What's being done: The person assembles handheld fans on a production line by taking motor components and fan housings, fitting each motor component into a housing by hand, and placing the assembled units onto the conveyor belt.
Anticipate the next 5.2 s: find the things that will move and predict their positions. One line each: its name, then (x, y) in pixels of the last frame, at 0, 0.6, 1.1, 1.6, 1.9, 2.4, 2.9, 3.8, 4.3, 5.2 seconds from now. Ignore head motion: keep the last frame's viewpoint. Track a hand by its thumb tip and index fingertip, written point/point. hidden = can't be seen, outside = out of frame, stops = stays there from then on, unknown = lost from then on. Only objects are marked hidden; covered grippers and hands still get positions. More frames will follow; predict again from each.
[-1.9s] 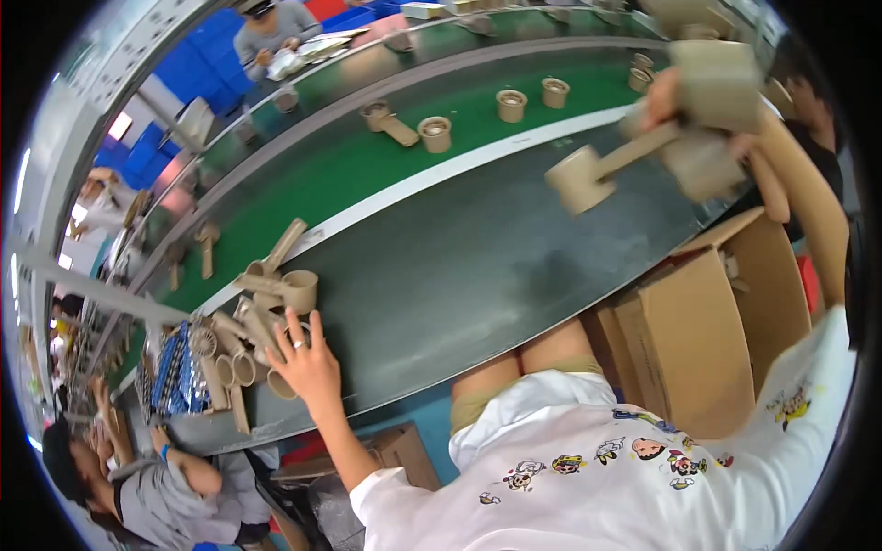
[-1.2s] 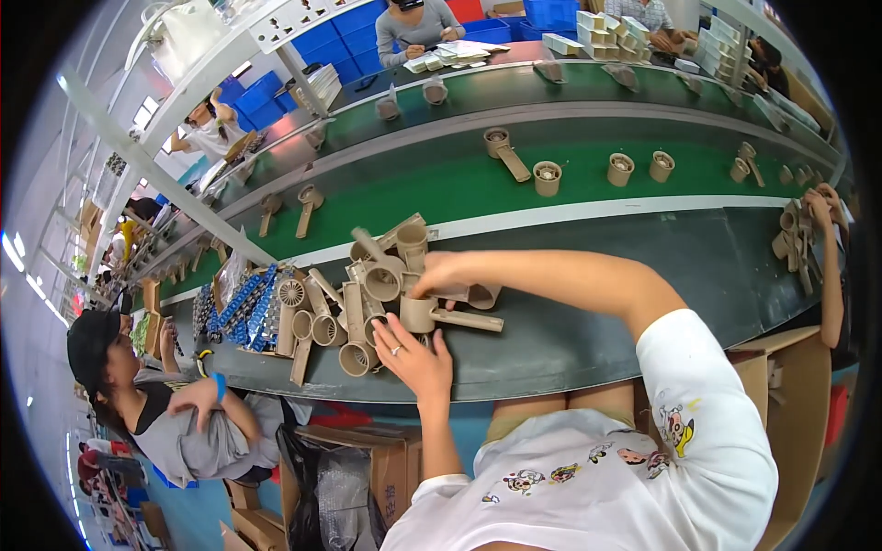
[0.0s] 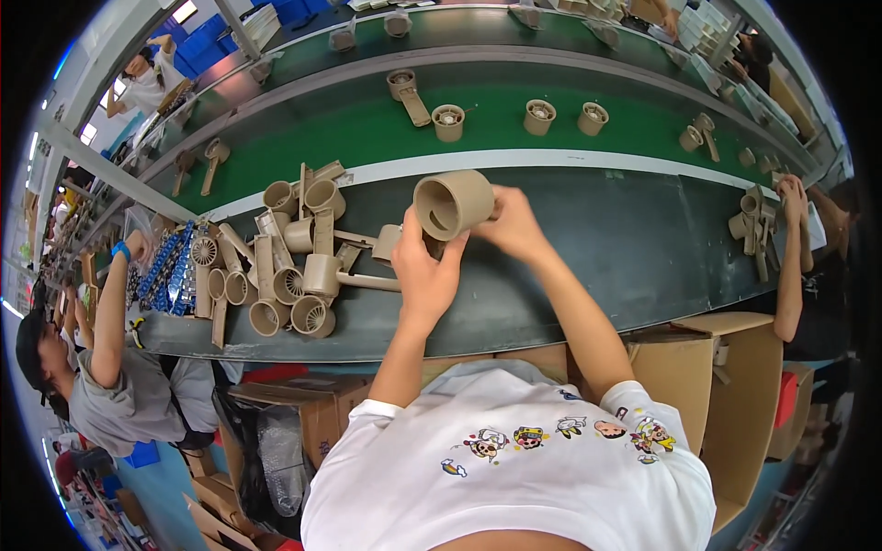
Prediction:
beige fan housing with handle: (451, 207) (463, 268) (502, 263) (518, 256) (518, 256) (518, 256) (498, 270) stops
round beige fan motor: (448, 123) (439, 121) (557, 222) (573, 245) (565, 263) (548, 277) (545, 252) (510, 260) (505, 259) (504, 271)
left hand: (464, 230)/(440, 206) (452, 268)/(443, 254) (491, 286)/(489, 256) (501, 272)/(497, 233) (492, 270)/(496, 291) (466, 294)/(466, 332) (487, 289)/(474, 263) (486, 286)/(481, 282) (484, 272)/(483, 269) (489, 275)/(482, 273)
right hand: (458, 217)/(459, 204) (426, 137)/(436, 108) (541, 245)/(536, 219) (557, 271)/(562, 222) (531, 306)/(532, 253) (521, 329)/(524, 300) (558, 286)/(543, 264) (528, 295)/(515, 276) (513, 282)/(516, 263) (524, 292)/(522, 271)

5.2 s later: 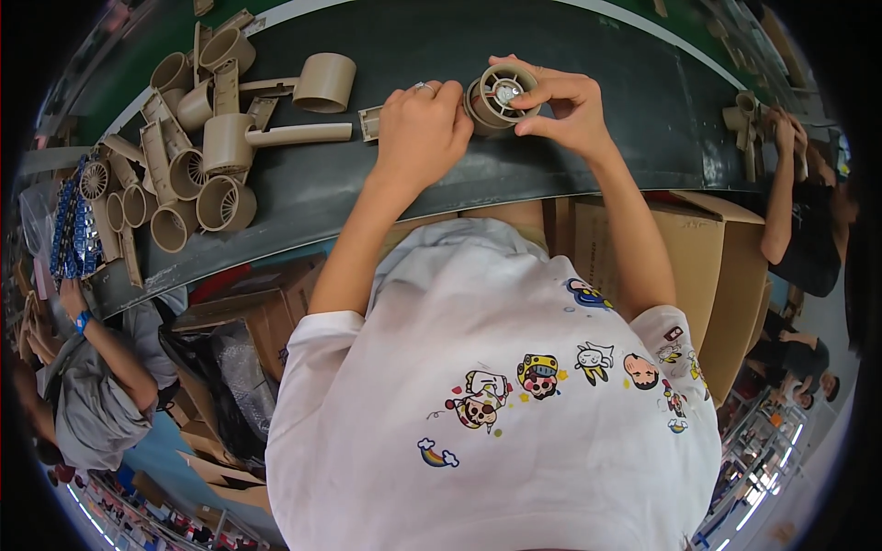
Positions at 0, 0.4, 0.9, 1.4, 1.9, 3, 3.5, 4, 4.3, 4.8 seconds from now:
beige fan housing with handle: (473, 109) (472, 108) (474, 122) (463, 125) (459, 126) (461, 145) (458, 151) (459, 150) (456, 148) (447, 153)
round beige fan motor: (507, 92) (499, 94) (495, 105) (484, 112) (488, 127) (494, 136) (490, 139) (485, 138) (480, 139) (477, 138)
left hand: (460, 111)/(451, 109) (461, 108)/(450, 108) (465, 139)/(458, 132) (463, 162)/(455, 157) (458, 164)/(450, 166) (437, 159)/(435, 154) (432, 173)/(437, 163) (434, 176)/(443, 168) (435, 175)/(448, 171) (432, 179)/(440, 171)
right hand: (512, 132)/(511, 105) (515, 123)/(512, 106) (510, 153)/(525, 125) (487, 188)/(516, 97) (493, 172)/(507, 113) (483, 162)/(492, 106) (475, 164)/(491, 105) (485, 165)/(494, 114) stops

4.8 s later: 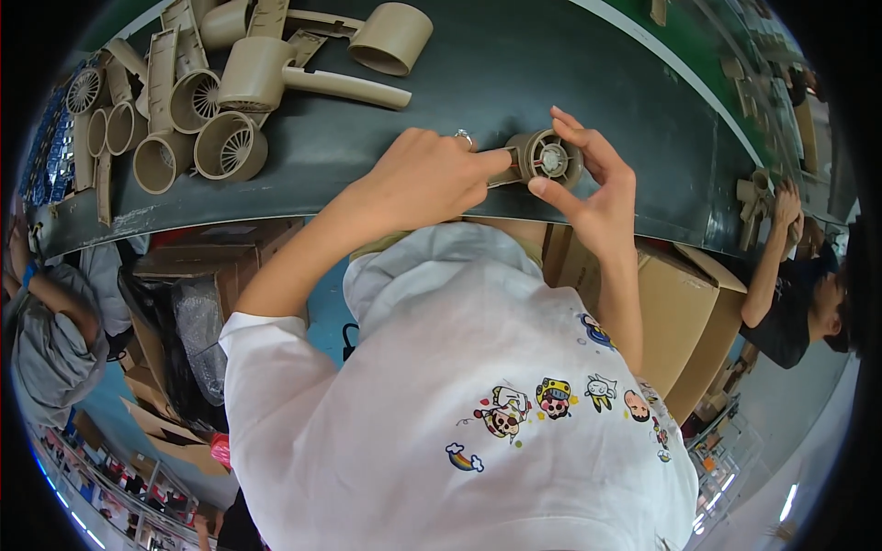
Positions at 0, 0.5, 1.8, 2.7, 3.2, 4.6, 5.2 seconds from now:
beige fan housing with handle: (382, 36) (382, 36) (382, 36) (382, 36) (382, 36) (489, 149) (564, 155)
round beige fan motor: hidden hidden outside outside hidden (602, 63) (602, 63)
round beige fan motor: hidden hidden outside (552, 12) (655, 125) stops
round beige fan motor: hidden hidden outside outside outside (628, 171) (629, 212)
right hand: (534, 179)/(553, 128) (528, 183)/(549, 132) outside (634, 109)/(646, 76) outside (592, 169)/(625, 141) (573, 228)/(626, 170)

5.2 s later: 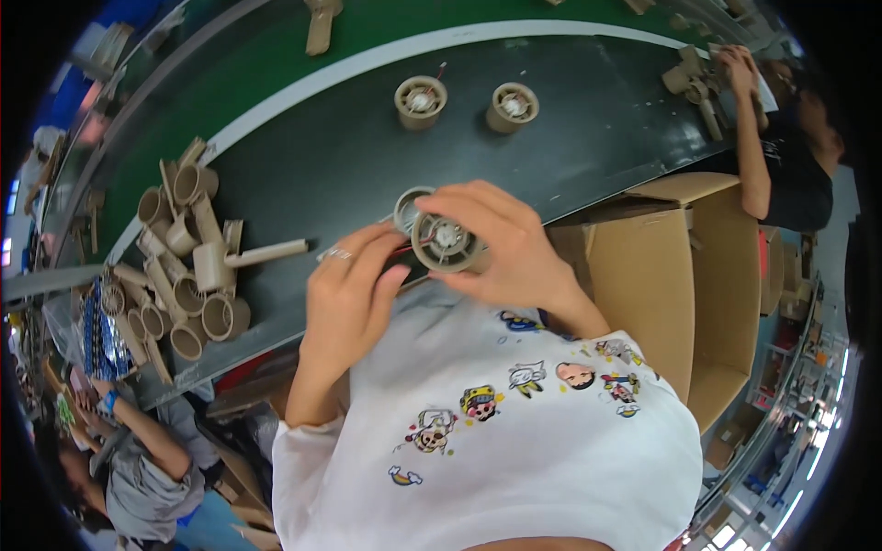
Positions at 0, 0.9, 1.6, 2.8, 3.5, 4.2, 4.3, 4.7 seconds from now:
beige fan housing with handle: (408, 212) (408, 212) (401, 221) (389, 233) (393, 238) (191, 230) (125, 208) (107, 137)
round beige fan motor: (446, 237) (447, 266) (470, 218) (413, 207) (431, 210) (196, 204) (119, 192) (107, 126)
left hand: (394, 265)/(393, 235) (380, 287)/(388, 310) (409, 255)/(393, 248) (395, 235)/(391, 232) (384, 235)/(382, 230) (218, 228)/(217, 228) (161, 212)/(167, 215) (117, 163)/(127, 160)
right hand: (444, 267)/(426, 205) (448, 294)/(441, 275) (474, 239)/(462, 220) (428, 240)/(423, 226) (453, 241)/(443, 225) (467, 217)/(442, 200) (458, 225)/(439, 208) (458, 217)/(442, 208)

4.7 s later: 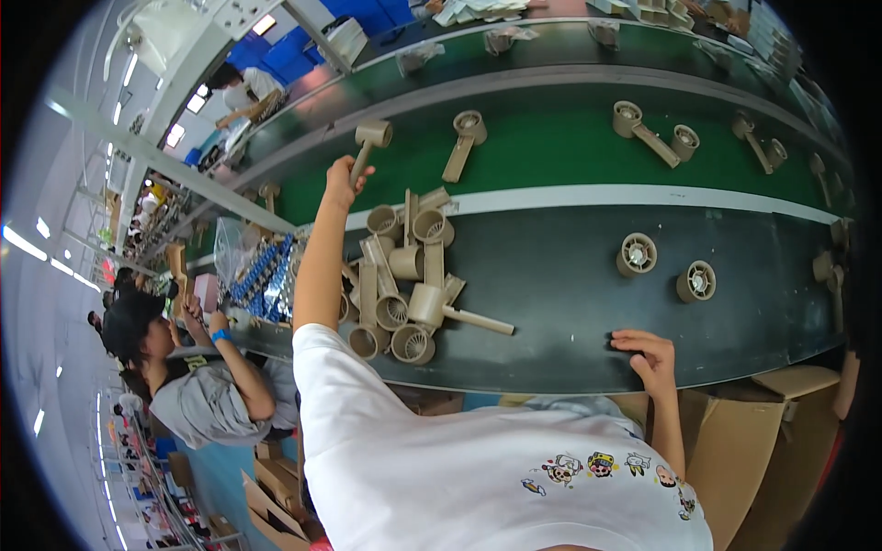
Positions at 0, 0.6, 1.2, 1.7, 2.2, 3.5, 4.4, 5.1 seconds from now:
beige fan housing with handle: (369, 141) (360, 167) stops
beige fan housing with handle: (433, 236) (433, 236) (433, 237) (455, 207) (530, 309) (595, 343) stops
round beige fan motor: (635, 255) (635, 255) (635, 255) (635, 255) (629, 247) (630, 359) (627, 386) (621, 353)
round beige fan motor: (373, 132) (364, 157) stops
left hand: (353, 159)/(363, 162) (337, 159)/(327, 160) (440, 242)/(410, 235) (445, 229)/(433, 229) (538, 327)/(544, 311) (573, 356)/(575, 375) (581, 385)/(573, 393) (583, 362)/(581, 342)
right hand: (629, 359)/(619, 346) (624, 360)/(615, 349) (613, 367)/(612, 351) (614, 354)/(619, 345) (600, 260)/(637, 239) (609, 376)/(622, 357) (617, 396)/(621, 384) (620, 374)/(618, 358)

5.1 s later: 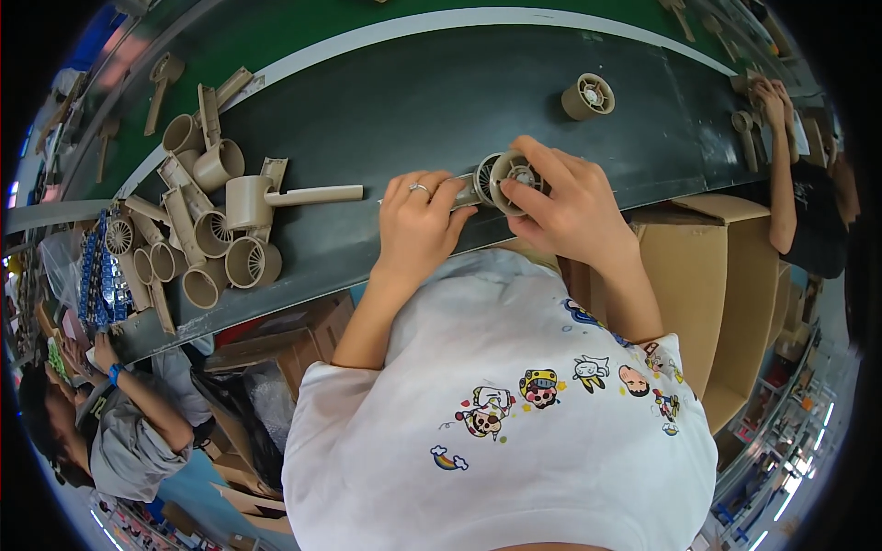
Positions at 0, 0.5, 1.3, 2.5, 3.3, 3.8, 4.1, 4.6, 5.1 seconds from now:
beige fan housing with handle: (258, 201) (258, 201) (258, 201) (258, 201) (258, 201) (258, 201) (258, 201) (281, 207) (454, 217)
beige fan housing with handle: (477, 186) (474, 193) (469, 200) (459, 208) (204, 66) (162, 74) (141, 78) stops
round beige fan motor: (520, 183) (501, 182) (493, 181) (490, 201) (216, 40) (161, 65) (141, 67) stops
round beige fan motor: outside outside outside outside outside outside (281, 7) (395, 52) (517, 127)
left hand: (469, 208)/(459, 183) (463, 204)/(459, 204) (460, 197)/(456, 193) (441, 192)/(437, 190) (187, 91)/(183, 104) (166, 82)/(147, 95) (206, 116)/(202, 107) (294, 214)/(320, 166) (371, 222)/(368, 216)
right hand: (524, 210)/(518, 188) (525, 214)/(507, 192) (501, 205)/(513, 190) (516, 225)/(519, 206) (483, 179)/(473, 169) (390, 77)/(393, 64) (275, 28)/outside (392, 69)/(384, 21) (500, 154)/(495, 109)

